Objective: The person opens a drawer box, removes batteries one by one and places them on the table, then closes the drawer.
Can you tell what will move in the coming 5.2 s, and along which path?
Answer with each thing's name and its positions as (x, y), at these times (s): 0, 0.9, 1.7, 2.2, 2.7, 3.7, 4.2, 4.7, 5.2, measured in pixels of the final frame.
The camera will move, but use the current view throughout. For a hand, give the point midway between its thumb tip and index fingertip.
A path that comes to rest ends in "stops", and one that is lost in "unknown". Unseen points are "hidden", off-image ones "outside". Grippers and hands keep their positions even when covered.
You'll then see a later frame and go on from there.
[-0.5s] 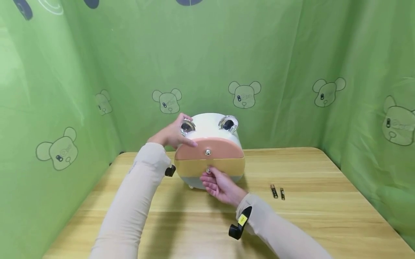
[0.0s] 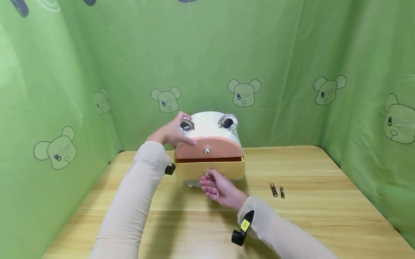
yellow drawer with silver knob: (209, 169) (210, 175) (209, 178) (209, 181) (209, 182) (210, 186) stops
right hand: (214, 173) (215, 183) (214, 190) (214, 194) (213, 197) (214, 203) (216, 204) (214, 206) (211, 211)

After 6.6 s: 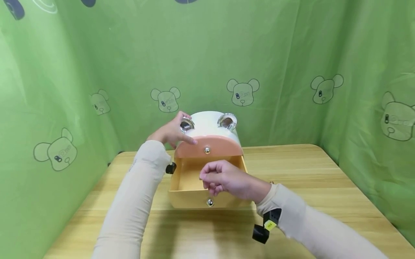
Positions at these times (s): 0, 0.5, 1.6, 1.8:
right hand: (212, 178) (211, 171) (217, 170) (219, 137)

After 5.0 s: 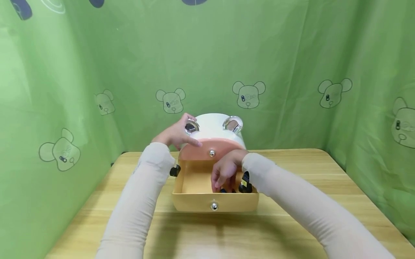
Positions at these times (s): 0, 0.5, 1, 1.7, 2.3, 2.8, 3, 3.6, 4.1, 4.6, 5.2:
blue and black battery: (224, 191) (222, 191) (223, 190) (224, 189) (227, 190) (231, 189) (230, 187) (224, 184) (224, 182) (222, 179) (224, 175)
right hand: (226, 189) (225, 191) (228, 190) (227, 188) (230, 189) (234, 188) (234, 187) (231, 186) (231, 184) (231, 182) (235, 178)

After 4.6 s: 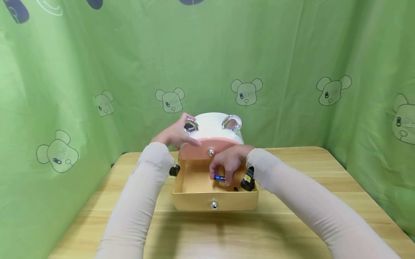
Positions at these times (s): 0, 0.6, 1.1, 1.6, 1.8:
blue and black battery: (220, 178) (223, 174) (225, 173) (229, 171) (231, 170)
right hand: (229, 181) (233, 177) (234, 176) (237, 175) (240, 174)

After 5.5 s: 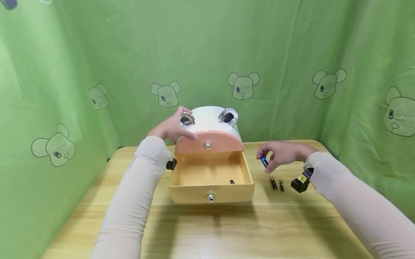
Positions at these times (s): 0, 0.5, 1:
blue and black battery: (265, 162) (270, 165) (273, 168)
right hand: (270, 165) (276, 167) (278, 170)

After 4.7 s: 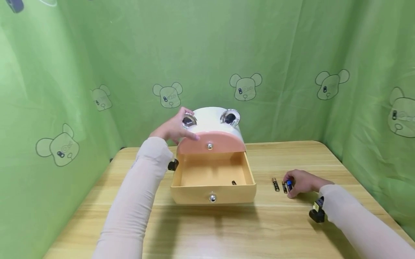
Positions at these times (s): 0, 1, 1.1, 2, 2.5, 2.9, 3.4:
right hand: (294, 189) (295, 189) (295, 189) (285, 170) (270, 162) (262, 161) (254, 161)

